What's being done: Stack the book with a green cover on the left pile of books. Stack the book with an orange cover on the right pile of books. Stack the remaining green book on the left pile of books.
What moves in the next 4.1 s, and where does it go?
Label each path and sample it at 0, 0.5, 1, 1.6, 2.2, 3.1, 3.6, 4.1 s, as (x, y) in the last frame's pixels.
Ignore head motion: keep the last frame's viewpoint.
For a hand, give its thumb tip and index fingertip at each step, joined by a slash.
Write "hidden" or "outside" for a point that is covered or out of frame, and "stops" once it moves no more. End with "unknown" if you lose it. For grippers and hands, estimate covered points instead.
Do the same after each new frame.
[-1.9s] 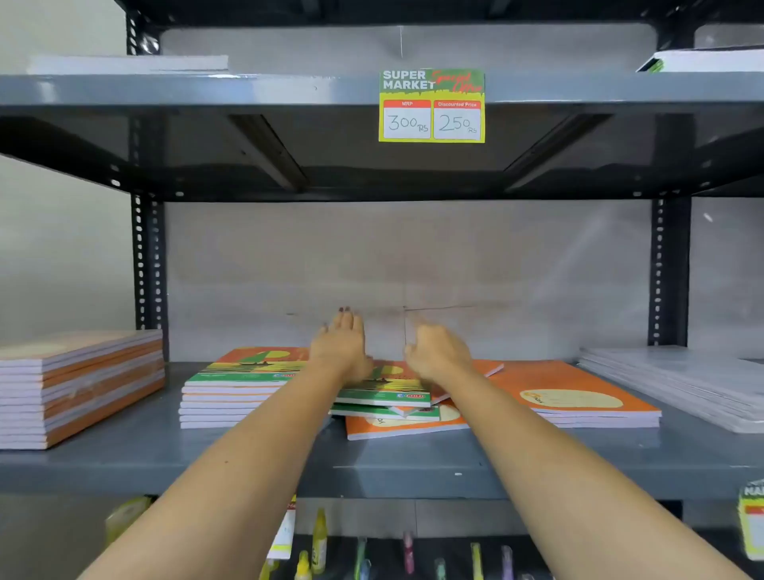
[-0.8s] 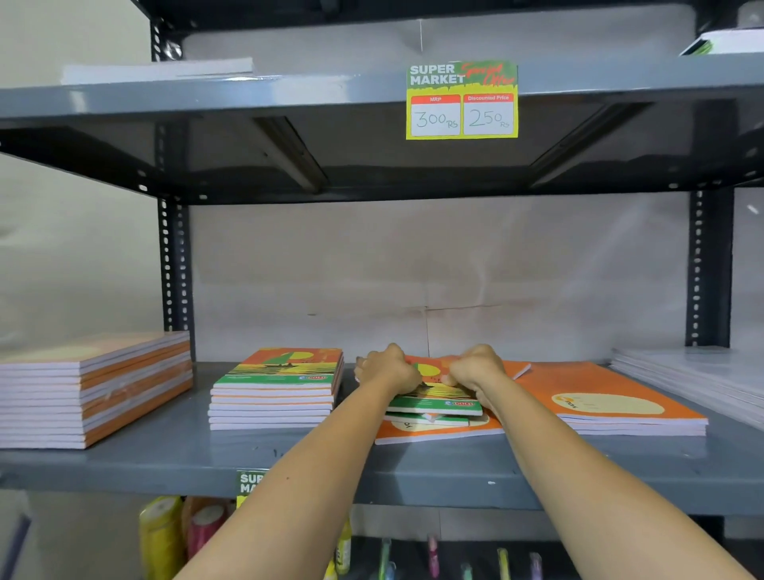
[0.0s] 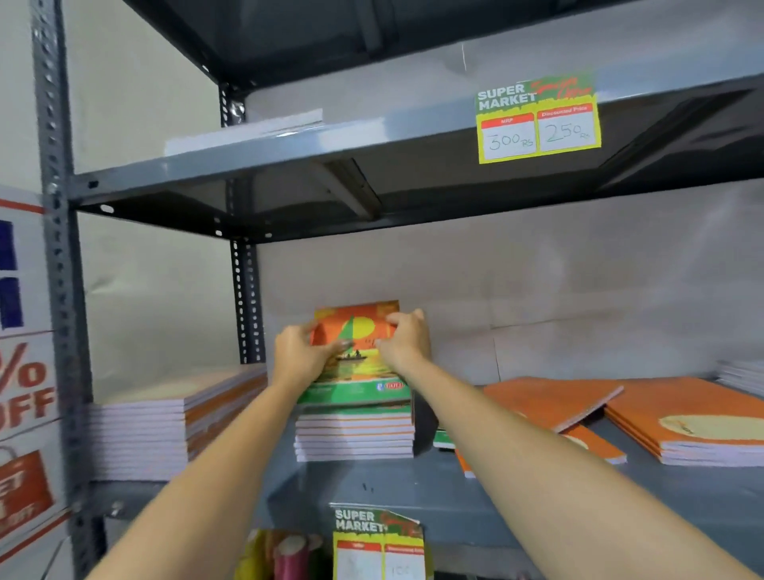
green sailboat-cover notebook: (355, 353) (357, 386) stops
orange notebook with oval label: (549, 401) (549, 401) (519, 407) (517, 398) (671, 361) (689, 411) stops
green sailboat-cover notebook: (444, 438) (444, 438) (444, 438) (444, 438) (444, 438) (503, 426) (513, 424) (459, 348)
left hand: (360, 342)/(326, 337) (351, 375)/(334, 374) (502, 386)/(485, 380) (505, 405)/(461, 374) (654, 375)/(600, 372) (499, 411)/(464, 412) (504, 406)/(486, 402) (457, 336)/(432, 323)
right hand: (378, 342)/(384, 319) (389, 373)/(402, 347) (568, 405)/(571, 397) (557, 374)/(555, 370) (702, 352)/(701, 337) (536, 409)/(528, 404) (542, 416)/(533, 403) (497, 349)/(493, 321)

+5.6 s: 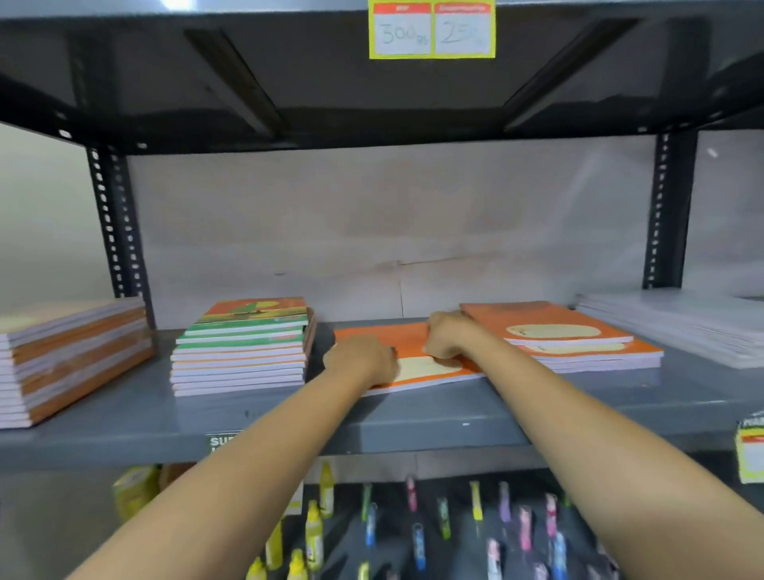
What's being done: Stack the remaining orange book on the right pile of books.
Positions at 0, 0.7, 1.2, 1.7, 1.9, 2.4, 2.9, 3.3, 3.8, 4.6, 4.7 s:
orange notebook with oval label: (406, 355) (463, 279) (538, 315) (552, 316) (556, 317) (558, 318) (564, 320) (578, 323) (582, 325) (574, 324) (569, 323)
left hand: (393, 350)/(371, 353) (430, 272)/(401, 254) (506, 306)/(494, 306) (518, 329)/(493, 324) (517, 334)/(500, 337) (523, 336)/(502, 336) (527, 334)/(508, 334) (538, 342)/(520, 336) (538, 348)/(519, 334) (520, 342)/(535, 340) (515, 342)/(528, 338)
right hand: (444, 357)/(438, 345) (508, 258)/(501, 238) (587, 312)/(561, 309) (598, 326)/(586, 322) (602, 335)/(592, 323) (607, 337)/(602, 324) (617, 339)/(612, 324) (633, 341)/(628, 325) (639, 348)/(635, 332) (631, 336)/(632, 333) (625, 336)/(630, 333)

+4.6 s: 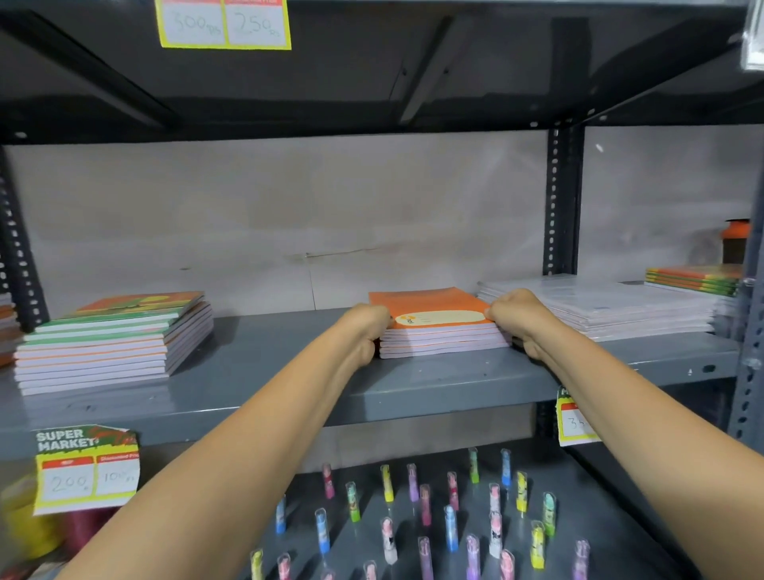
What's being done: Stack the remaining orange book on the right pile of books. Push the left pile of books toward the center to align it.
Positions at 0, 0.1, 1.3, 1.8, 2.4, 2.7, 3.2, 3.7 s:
green sailboat-cover notebook: (125, 309) (125, 309) (133, 306) (128, 308) (117, 308) (108, 311) stops
orange notebook with oval label: (432, 307) (428, 306) (344, 315) stops
left hand: (386, 326)/(398, 323) (383, 326)/(393, 322) (21, 341)/(32, 328) (35, 331)/(39, 322) (24, 329)/(30, 320) (17, 333)/(24, 324) outside/(17, 299) (60, 326)/(80, 334)
right hand: (488, 317)/(488, 314) (482, 317)/(484, 314) (154, 314)/(167, 312) (142, 328)/(158, 316) (150, 322)/(153, 318) (147, 325)/(146, 324) (138, 266)/(196, 274) (156, 317)/(174, 320)

